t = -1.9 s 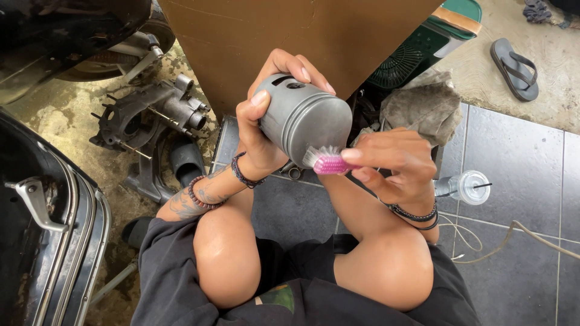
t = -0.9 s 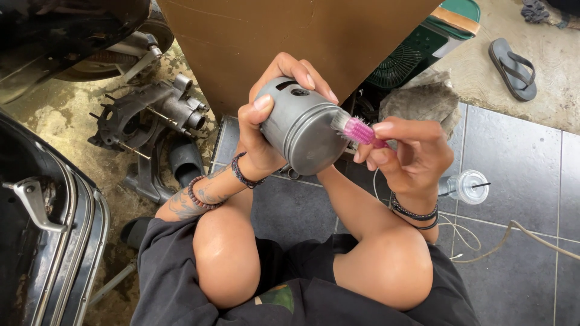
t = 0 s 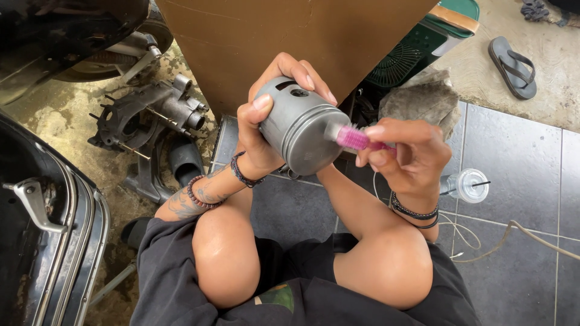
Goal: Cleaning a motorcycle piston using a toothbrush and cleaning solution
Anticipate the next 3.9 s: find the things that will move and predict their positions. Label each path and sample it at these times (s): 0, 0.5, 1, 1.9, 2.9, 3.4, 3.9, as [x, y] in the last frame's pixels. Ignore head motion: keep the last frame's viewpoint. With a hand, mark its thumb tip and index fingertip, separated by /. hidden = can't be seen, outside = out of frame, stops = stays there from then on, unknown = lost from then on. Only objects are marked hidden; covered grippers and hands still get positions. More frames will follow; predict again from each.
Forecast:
pink toothbrush: [379, 145] [370, 150] [350, 166] [361, 155] [359, 157] [349, 166] [366, 149]
right hand: [368, 159]/[373, 138] [357, 161]/[366, 149] [350, 169]/[354, 158] [354, 161]/[360, 150] [348, 164]/[357, 152] [346, 172]/[351, 160] [359, 155]/[364, 144]

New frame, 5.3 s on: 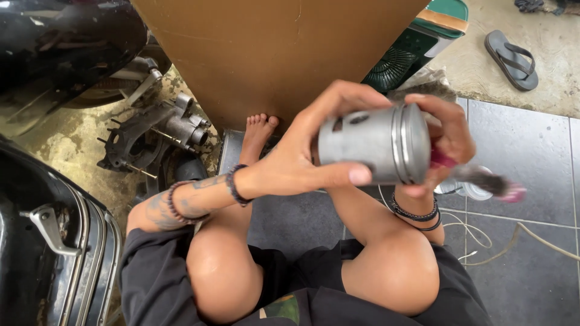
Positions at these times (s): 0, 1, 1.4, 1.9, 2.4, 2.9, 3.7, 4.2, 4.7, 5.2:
silver metal piston: [373, 145] [343, 165] [327, 154] [319, 149] [322, 155] [323, 152] [322, 154] [329, 148] [322, 159] [320, 151]
pink toothbrush: [467, 172] [412, 155] [379, 172] [377, 171] [394, 156] [378, 171] [379, 169] [398, 144] [384, 147] [384, 140]
left hand: [361, 177]/[377, 107] [332, 163]/[364, 122] [316, 151]/[346, 107] [311, 148]/[340, 103] [314, 142]/[344, 114] [315, 133]/[345, 113] [306, 127]/[347, 115] [314, 138]/[344, 99] [318, 154]/[350, 122] [322, 148]/[343, 113]
right hand: [397, 186]/[419, 103] [417, 162]/[409, 149] [364, 185]/[376, 173] [361, 184]/[373, 171] [375, 172]/[385, 161] [353, 195]/[368, 180] [354, 192]/[370, 179] [381, 161]/[388, 152] [366, 174]/[372, 163] [364, 163]/[371, 151]

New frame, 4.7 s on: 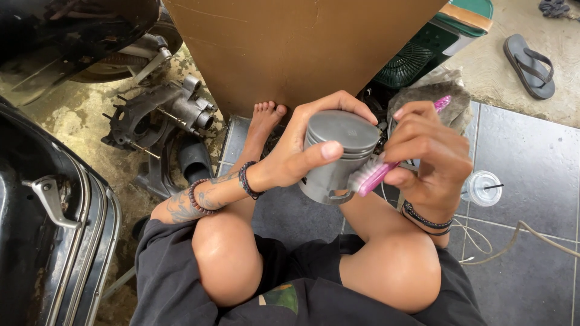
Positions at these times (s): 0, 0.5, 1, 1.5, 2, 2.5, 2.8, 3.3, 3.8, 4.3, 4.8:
silver metal piston: [338, 157] [336, 148] [335, 140] [341, 137] [345, 135] [340, 134] [341, 139] [331, 132] [327, 141] [322, 99] [358, 127]
pink toothbrush: [401, 149] [403, 141] [395, 143] [397, 155] [402, 157] [399, 160] [398, 157] [407, 157] [405, 153] [398, 155] [415, 164]
left hand: [336, 152]/[369, 120] [340, 146]/[362, 111] [346, 141]/[357, 101] [328, 129]/[351, 70] [355, 142]/[365, 98] [342, 125]/[362, 95] [337, 117]/[364, 99] [309, 96]/[353, 86] [297, 93]/[362, 101] [275, 68]/[338, 62] [329, 161]/[369, 79]
right hand: [382, 175]/[388, 165] [380, 164]/[387, 152] [361, 172]/[376, 163] [370, 163]/[385, 157] [373, 165]/[389, 158] [359, 180]/[376, 173] [369, 166]/[384, 158] [367, 177]/[383, 166] [382, 162]/[396, 153] [374, 167]/[386, 160] [404, 179]/[407, 163]

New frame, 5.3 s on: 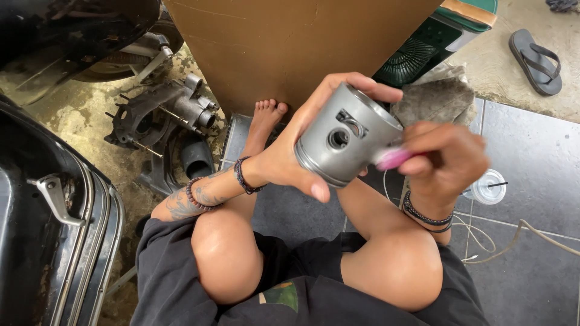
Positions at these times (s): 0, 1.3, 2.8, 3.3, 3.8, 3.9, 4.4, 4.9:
silver metal piston: [348, 135] [346, 131] [352, 129] [354, 130] [355, 131] [354, 129] [357, 133] [335, 129]
pink toothbrush: [413, 152] [425, 147] [387, 173] [430, 139] [424, 142] [389, 164] [423, 145] [435, 142]
left hand: [327, 204]/[371, 84] [352, 203]/[354, 56] [376, 170]/[363, 76] [369, 154]/[367, 79] [369, 161]/[369, 80] [375, 164]/[367, 78] [361, 163]/[369, 85] [339, 191]/[350, 66]
right hand: [403, 172]/[409, 156] [407, 167]/[414, 153] [370, 186]/[384, 176] [402, 144]/[416, 146] [391, 153]/[404, 149] [370, 171]/[386, 161] [398, 153]/[409, 151] [420, 146]/[430, 148]

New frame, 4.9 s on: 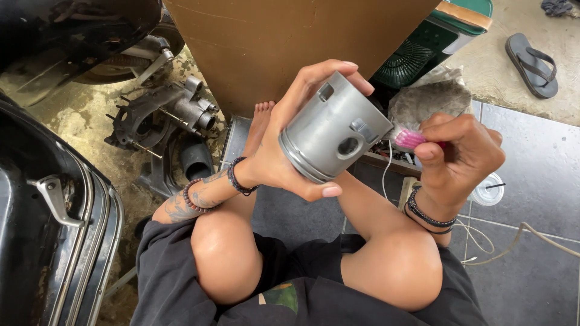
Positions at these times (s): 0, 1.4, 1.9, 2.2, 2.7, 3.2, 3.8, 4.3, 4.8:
silver metal piston: [334, 129] [340, 112] [335, 114] [334, 116] [347, 121] [351, 121] [351, 117] [340, 100] [336, 105]
pink toothbrush: [433, 142] [398, 159] [395, 161] [396, 160] [384, 160] [380, 162] [392, 163] [397, 155] [415, 154]
left hand: [338, 191]/[349, 66] [359, 183]/[332, 54] [341, 185]/[332, 60] [354, 186]/[326, 56] [365, 160]/[347, 69] [373, 155]/[350, 71] [363, 183]/[349, 62] [322, 165]/[350, 52] [286, 127]/[285, 109]
right hand: [419, 146]/[428, 148] [371, 169]/[389, 164] [367, 168]/[385, 163] [371, 168]/[386, 161] [356, 168]/[376, 163] [352, 171]/[375, 163] [364, 174]/[383, 166] [368, 163]/[388, 161] [407, 164]/[408, 154]

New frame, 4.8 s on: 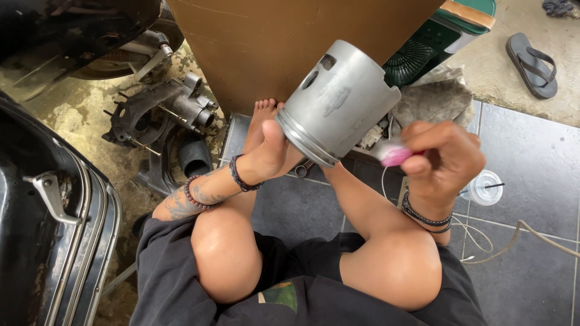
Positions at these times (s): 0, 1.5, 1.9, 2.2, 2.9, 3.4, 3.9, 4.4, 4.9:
silver metal piston: [337, 103] [350, 130] [349, 128] [344, 128] [348, 131] [357, 119] [341, 126] [341, 132] [330, 130]
pink toothbrush: [417, 152] [428, 148] [403, 160] [424, 143] [430, 136] [414, 137] [408, 147] [401, 152] [391, 158]
left hand: [287, 125]/[286, 107] [316, 175]/[347, 88] [341, 180]/[361, 82] [343, 181]/[358, 80] [345, 186]/[358, 81] [332, 170]/[357, 62] [336, 149]/[362, 87] [331, 137]/[344, 89] [313, 119]/[335, 80]
right hand: [408, 163]/[409, 153] [403, 161]/[420, 159] [382, 175]/[398, 169] [403, 148]/[421, 153] [414, 140]/[426, 145] [428, 144]/[424, 136] [396, 154]/[404, 149] [390, 160]/[392, 154] [377, 166]/[382, 161]

